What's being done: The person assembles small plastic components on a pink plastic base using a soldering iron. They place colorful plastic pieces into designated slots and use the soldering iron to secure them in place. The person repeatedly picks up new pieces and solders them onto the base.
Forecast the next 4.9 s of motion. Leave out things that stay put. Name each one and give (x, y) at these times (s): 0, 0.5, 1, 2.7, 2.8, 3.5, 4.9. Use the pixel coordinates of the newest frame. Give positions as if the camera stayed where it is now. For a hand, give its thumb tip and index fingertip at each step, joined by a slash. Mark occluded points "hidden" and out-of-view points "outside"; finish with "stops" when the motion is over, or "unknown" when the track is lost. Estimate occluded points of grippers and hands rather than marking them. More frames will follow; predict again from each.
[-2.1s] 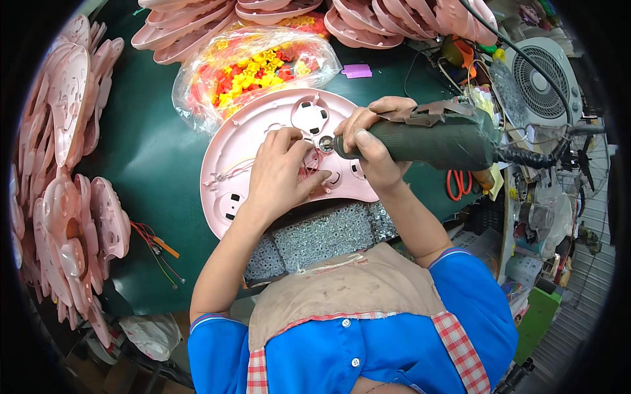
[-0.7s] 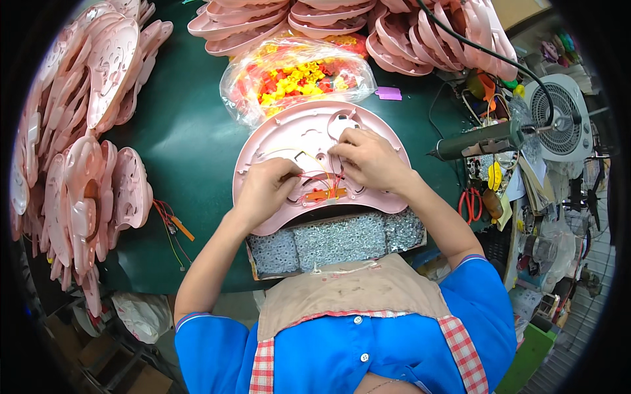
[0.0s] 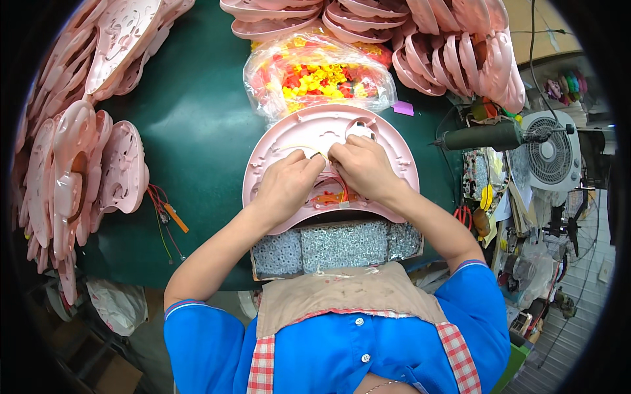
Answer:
pink plastic base: (331, 165) (327, 164) (328, 160) (196, 18) stops
pink plastic base: (71, 163) (71, 163) (71, 163) (170, 100) (203, 98) (333, 163) (332, 163)
left hand: (313, 178)/(313, 172) (315, 176)/(312, 171) (310, 188)/(315, 163) (127, 189)/(126, 179) (163, 190)/(164, 179) (314, 167)/(315, 158) (312, 244)/(312, 236)
right hand: (335, 161)/(334, 155) (342, 163)/(334, 156) (362, 169)/(359, 163) (342, 28)/(317, 37) (350, 28)/(330, 34) (337, 87)/(337, 75) (348, 229)/(347, 222)

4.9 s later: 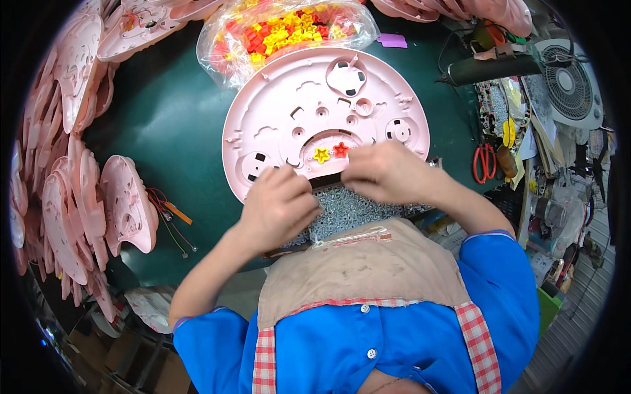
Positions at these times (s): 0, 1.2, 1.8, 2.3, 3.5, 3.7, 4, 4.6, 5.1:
dark green electric screwdriver: (493, 69) (493, 69) (493, 69) (493, 69) (476, 230) (470, 236) (479, 236) (455, 191) (476, 180)
orange circuit board with wires: (177, 213) (177, 213) (177, 213) (177, 213) (177, 213) (177, 213) (177, 213) (185, 214) (166, 174)
left hand: (315, 211)/(312, 203) (318, 208)/(323, 200) (315, 163)/(313, 156) (312, 153)/(309, 146) (332, 212)/(331, 201) (332, 212)/(331, 200) (332, 211)/(331, 201) (180, 217)/(177, 210) (166, 185)/(160, 171)
right hand: (353, 187)/(351, 179) (353, 153)/(351, 147) (345, 148)/(340, 139) (457, 139)/(470, 135) (414, 243)/(454, 187) (414, 244)/(452, 186) (423, 239)/(465, 179) (418, 184)/(438, 123) (436, 169)/(459, 114)

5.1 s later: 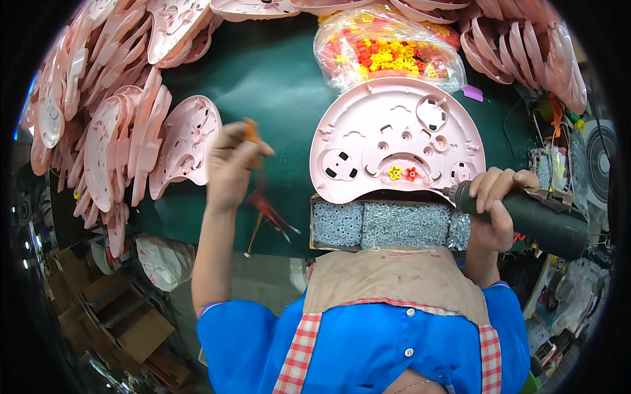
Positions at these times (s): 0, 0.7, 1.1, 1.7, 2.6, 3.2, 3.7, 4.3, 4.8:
dark green electric screwdriver: (523, 214) (522, 217) (503, 205) (517, 222) (533, 238) (533, 241) (536, 241) (495, 211) (487, 184)
orange circuit board with wires: (252, 138) (411, 163) (411, 173) (409, 172) (406, 173) (406, 173) (406, 173) (397, 176) (398, 174)
left hand: (247, 148)/(246, 133) (396, 172)/(397, 158) (401, 178)/(403, 169) (405, 179)/(411, 161) (412, 221)/(413, 215) (406, 230)/(403, 221) (411, 228)/(411, 217) (380, 172)/(376, 167) (383, 172)/(383, 164)
right hand: (493, 204)/(518, 166) (472, 199)/(503, 176) (453, 186)/(478, 164) (469, 210)/(491, 181) (480, 253)/(519, 216) (476, 256)/(516, 221) (486, 256)/(522, 218) (435, 191)/(464, 167) (434, 174)/(455, 149)

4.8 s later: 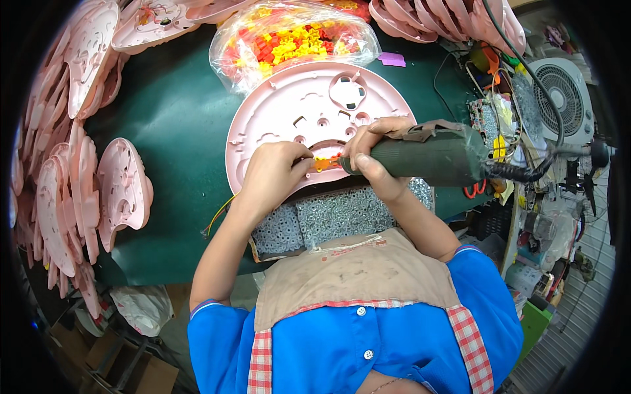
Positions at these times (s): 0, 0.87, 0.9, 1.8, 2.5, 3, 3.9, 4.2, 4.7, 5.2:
dark green electric screwdriver: (416, 155) (426, 185) (425, 177) (485, 195) (507, 202) (507, 173) (514, 180) (503, 172) (452, 122) (505, 202)
left hand: (309, 166)/(308, 157) (295, 208)/(274, 195) (279, 210)/(261, 202) (222, 204)/(219, 195) (352, 126)/(361, 114) (379, 163)/(386, 143) (382, 168)/(378, 159) (375, 162)/(372, 141) (359, 146)/(357, 129) (359, 144)/(367, 126)
right hand: (355, 157)/(373, 124) (347, 184)/(369, 139) (345, 179)/(366, 134) (421, 191)/(443, 150) (465, 188)/(495, 162) (470, 171)/(497, 135) (483, 184)/(509, 143) (454, 159)/(488, 123) (391, 111)/(412, 88) (453, 193)/(476, 160)

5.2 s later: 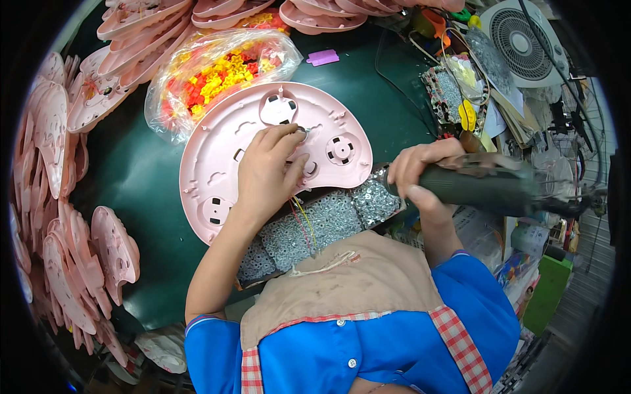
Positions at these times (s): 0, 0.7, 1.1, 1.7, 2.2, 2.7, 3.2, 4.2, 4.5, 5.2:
dark green electric screwdriver: (466, 185) (483, 197) (472, 188) (408, 133) (374, 109) (401, 107) (392, 108) (355, 130) (366, 135) (406, 144)
left hand: (304, 158)/(306, 138) (359, 196)/(355, 186) (339, 190)/(335, 180) (305, 169)/(285, 144) (304, 165)/(288, 142) (288, 145)/(283, 130) (286, 143)/(284, 136) (287, 147)/(283, 126) (290, 147)/(288, 129) (289, 155)/(288, 147)
right hand: (402, 189)/(420, 146) (446, 209)/(474, 164) (433, 208)/(463, 153) (329, 134)/(351, 84) (300, 125)/(310, 90) (323, 112)/(342, 65) (311, 119)/(327, 70) (414, 181)/(303, 109) (441, 186)/(320, 104) (488, 196)/(384, 101)

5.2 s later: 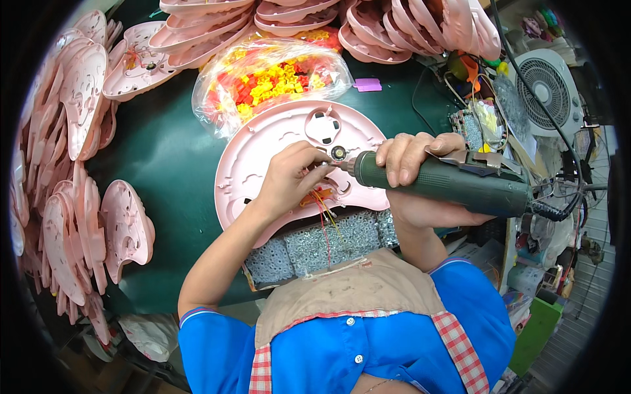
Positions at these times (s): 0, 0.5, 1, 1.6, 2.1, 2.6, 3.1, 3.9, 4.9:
dark green electric screwdriver: (442, 179) (452, 191) (438, 165) (417, 154) (410, 152) (458, 145) (468, 105) stops
left hand: (327, 170)/(328, 163) (330, 174)/(328, 166) (337, 180)/(326, 152) (337, 182)/(325, 156) (336, 182)/(329, 158) (324, 212)/(317, 196) (304, 215)/(300, 209) (279, 190)/(278, 186) (281, 196)/(283, 179)
right hand: (500, 229)/(438, 144) (503, 236)/(449, 155) (484, 209)/(415, 112) (473, 194)/(383, 112) (464, 193)/(383, 117) (504, 176)/(452, 102) (329, 203)/(327, 192) (313, 176)/(297, 166) (330, 167)/(328, 161)

